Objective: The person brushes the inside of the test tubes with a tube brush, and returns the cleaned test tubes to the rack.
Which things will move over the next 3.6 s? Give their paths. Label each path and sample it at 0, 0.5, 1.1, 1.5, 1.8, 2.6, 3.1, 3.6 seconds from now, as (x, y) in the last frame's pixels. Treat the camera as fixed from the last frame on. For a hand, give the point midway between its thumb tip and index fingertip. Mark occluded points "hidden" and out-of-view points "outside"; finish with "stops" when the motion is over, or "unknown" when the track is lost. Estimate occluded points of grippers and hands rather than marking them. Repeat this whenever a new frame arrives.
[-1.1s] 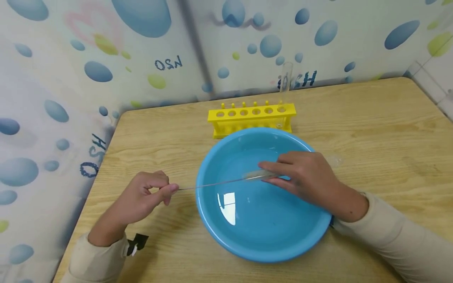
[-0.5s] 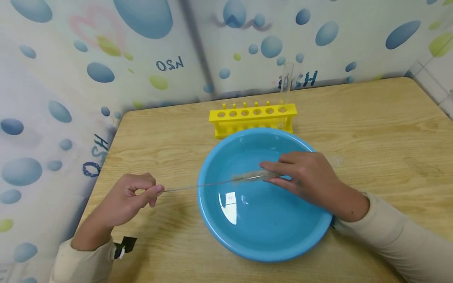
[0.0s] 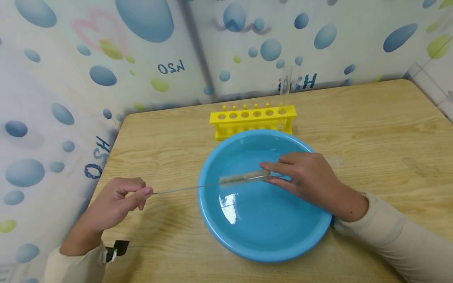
wire-handled tube brush: (209, 186) (195, 187) (175, 174) (188, 165) (210, 177) (243, 195) (247, 195) (247, 195)
clear glass test tube: (293, 169) (293, 169) (296, 168) (298, 165) (306, 153) (292, 102) (240, 79) (214, 89)
left hand: (142, 199) (128, 202) (108, 199) (124, 196) (148, 193) (192, 190) (197, 190) (198, 191)
right hand: (262, 176) (260, 175) (263, 173) (265, 169) (285, 150) (278, 100) (231, 78) (205, 88)

